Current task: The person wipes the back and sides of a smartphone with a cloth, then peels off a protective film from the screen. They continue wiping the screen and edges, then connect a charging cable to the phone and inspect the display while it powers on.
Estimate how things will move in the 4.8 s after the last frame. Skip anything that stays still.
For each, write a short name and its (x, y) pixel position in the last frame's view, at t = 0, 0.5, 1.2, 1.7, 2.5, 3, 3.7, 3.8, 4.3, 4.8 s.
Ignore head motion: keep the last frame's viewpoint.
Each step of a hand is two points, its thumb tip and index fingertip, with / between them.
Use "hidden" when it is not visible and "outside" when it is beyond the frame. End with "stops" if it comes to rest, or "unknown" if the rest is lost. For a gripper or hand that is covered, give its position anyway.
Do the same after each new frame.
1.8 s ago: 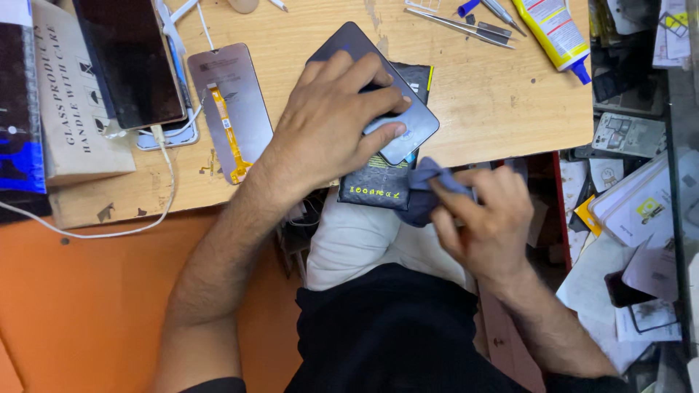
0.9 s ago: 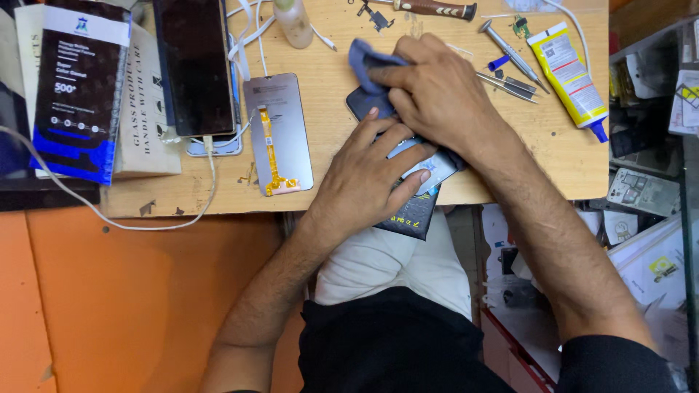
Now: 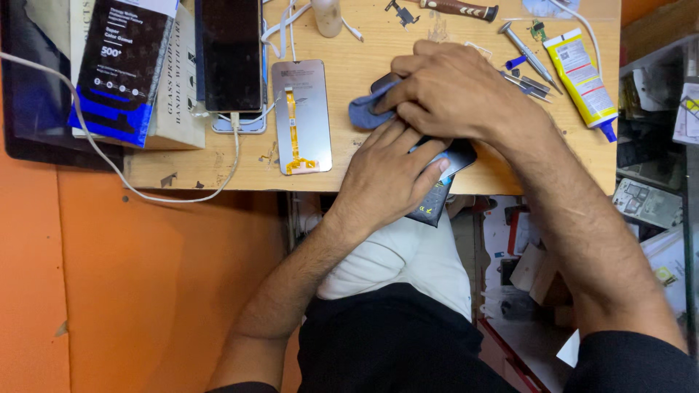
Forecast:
smartphone with white frame: (431, 136) (436, 133) (426, 132) (429, 127) (427, 129) (421, 132) (414, 171) (418, 172) (429, 171) (431, 173)
blue-grey cloth: (370, 109) (506, 163) (394, 152) (382, 139) (544, 19) (560, 61) stops
white SIM tray: (477, 57) (477, 57) (477, 57) (477, 57) (477, 57) (477, 57) (453, 57) (452, 57) (516, 73) (532, 150)
left hand: (443, 170)/(443, 140) (441, 126)/(442, 94) (428, 130)/(420, 90) (430, 128)/(424, 85) (416, 140)/(431, 88) (407, 147)/(405, 92) (414, 192)/(397, 170) (417, 191)/(401, 169) (422, 191)/(408, 168) (422, 190)/(408, 170)
right hand: (408, 106)/(385, 106) (449, 219)/(453, 205) (417, 187)/(423, 179) (400, 175)/(403, 169) outside (545, 96)/(592, 94) (469, 50)/(474, 47) (463, 54)/(473, 47) (513, 94)/(541, 59) (537, 157)/(539, 145)

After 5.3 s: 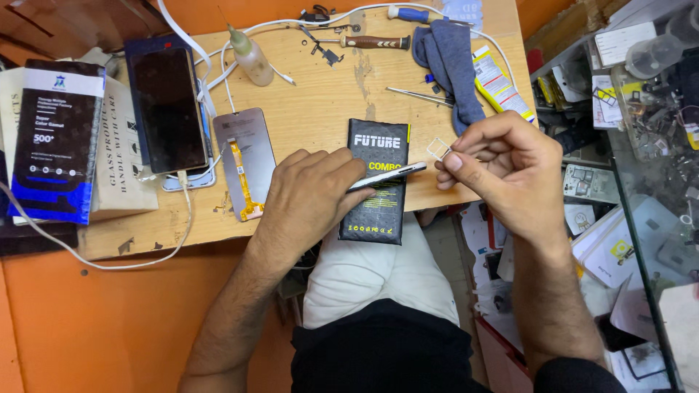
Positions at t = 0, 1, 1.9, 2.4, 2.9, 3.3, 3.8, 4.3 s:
smartphone with white frame: (378, 179) (371, 178) (354, 176) (378, 185) (372, 157) (323, 164) (373, 220) (389, 219)
white SIM tray: (439, 148) (406, 167) hidden hidden hidden hidden hidden hidden
black tape dispenser: hidden hidden outside outside outside (421, 142) (395, 108) (395, 108)
left hand: (371, 198)/(355, 179) (373, 197)/(358, 176) (335, 175)/(320, 150) (365, 143)/(379, 135) (367, 120)/(376, 116) (308, 128)/(323, 118) (367, 174)/(384, 161) (380, 175)/(403, 159)
right hand: (453, 159)/(463, 145) (420, 172)/(415, 162) (410, 187)/(413, 164) outside (687, 110)/outside (409, 177)/(460, 148) (430, 122)/(428, 125) (443, 158)/(443, 157)

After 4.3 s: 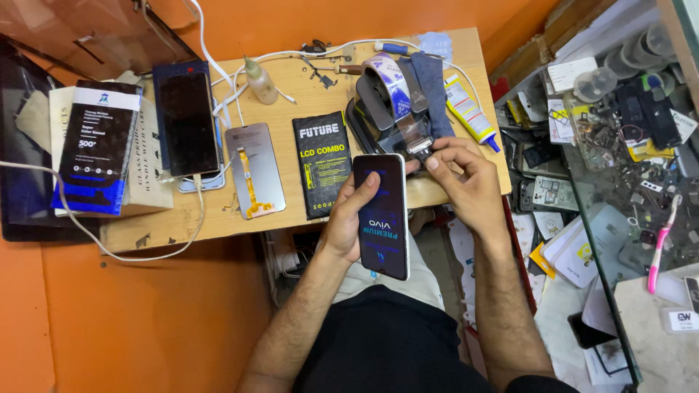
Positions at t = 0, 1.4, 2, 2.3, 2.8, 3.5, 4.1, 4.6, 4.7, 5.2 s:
smartphone with white frame: (382, 216) (402, 215) (414, 240) (414, 242) (394, 221) (412, 201) (410, 203) (407, 224) (415, 249) (401, 230)
left hand: (374, 177)/(394, 163) (425, 211)/(405, 202) (426, 249)/(414, 228) (429, 250)/(411, 230) (374, 183)/(394, 175) (404, 192)/(409, 183) (399, 194)/(404, 185) (431, 239)/(401, 203) (438, 266)/(415, 227) (391, 192)/(398, 193)
right hand: (430, 164)/(430, 164) (432, 197)/(435, 175) (440, 229)/(422, 217) (428, 210)/(426, 202) (423, 151)/(423, 153) (433, 193)/(438, 183) (409, 185)/(425, 164) (431, 212)/(425, 209) (431, 239)/(412, 226) (434, 147)/(431, 138)

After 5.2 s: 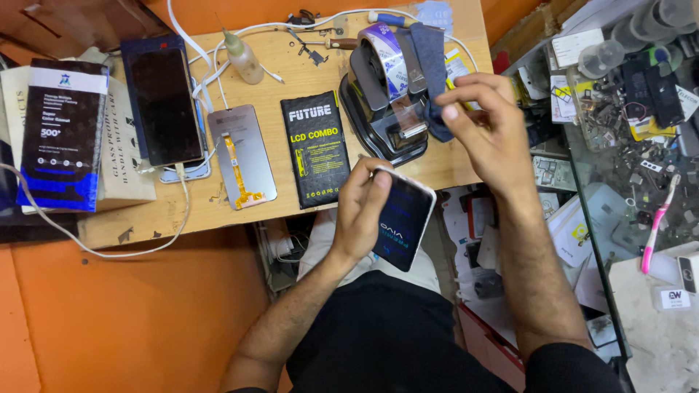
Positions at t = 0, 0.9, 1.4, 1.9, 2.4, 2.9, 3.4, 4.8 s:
smartphone with white frame: (401, 219) (402, 199) (396, 193) (397, 191) (395, 200) (453, 184) (462, 173) (392, 217)
left hand: (391, 178)/(398, 178) (406, 169)/(395, 152) (405, 172)/(386, 153) (406, 173)/(386, 157) (400, 177)/(383, 160) (419, 204)/(397, 151) (420, 219)/(415, 182) (415, 206)/(394, 175)
right hand: (439, 126)/(436, 116) (466, 180)/(466, 174) (433, 184)/(439, 181) (426, 182)/(445, 156) (416, 199)/(452, 165) (466, 188)/(466, 170) (477, 182)/(478, 157) (432, 202)/(413, 193)

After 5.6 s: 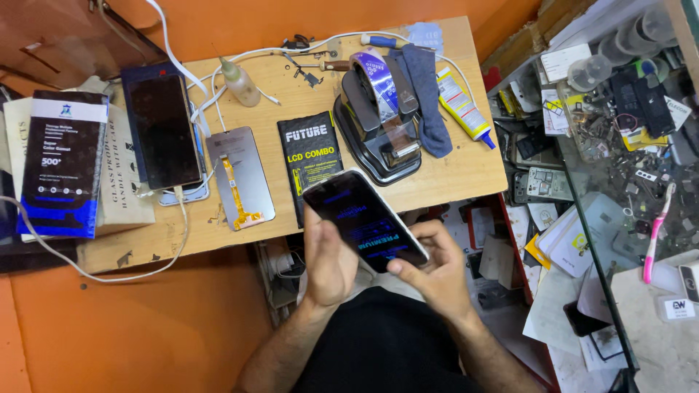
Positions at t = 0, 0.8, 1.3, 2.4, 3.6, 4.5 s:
smartphone with white frame: (366, 222) (377, 214) (376, 205) (357, 198) (368, 201) (370, 226)
left hand: (320, 215)/(331, 183) (358, 182)/(378, 161) (359, 176)/(375, 153) (376, 189)/(347, 166) (385, 187)/(359, 167) (384, 220)/(359, 176)
right hand: (399, 263)/(407, 229) (404, 134)/(407, 134) (419, 160)/(421, 154) (405, 226)/(410, 218) (405, 239)/(440, 207) (409, 237)/(377, 224)

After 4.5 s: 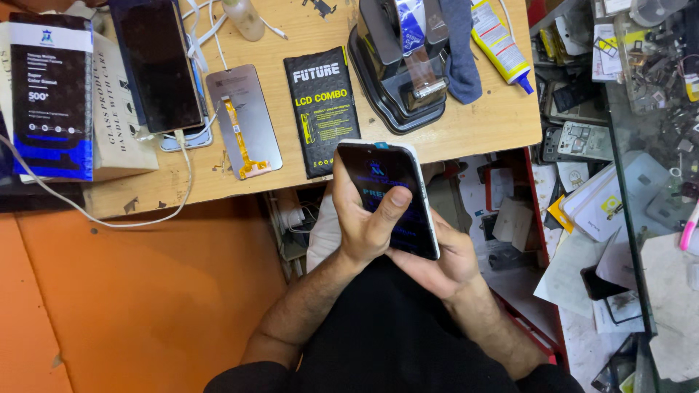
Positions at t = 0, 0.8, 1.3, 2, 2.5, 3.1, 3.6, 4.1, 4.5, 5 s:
smartphone with white frame: (390, 200) (432, 224) (394, 169) (386, 160) (377, 155) (372, 148) (372, 146) (374, 151) (370, 157) (369, 172)
left hand: (407, 194)/(380, 145) (424, 234)/(428, 186) (384, 142)/(401, 109) (374, 135)/(389, 110) (386, 146)/(371, 121) (384, 140)/(364, 118) (389, 140)/(367, 124) (388, 149)/(361, 125) (374, 146)/(352, 119) (371, 166)/(347, 126)
right hand: (432, 213)/(397, 198) (438, 186)/(437, 171) (427, 75)/(430, 77) (448, 113)/(450, 113) (437, 206)/(452, 192) (421, 179)/(433, 173) (415, 176)/(450, 142) (409, 186)/(454, 153) (424, 187)/(429, 174) (425, 185)/(392, 178)

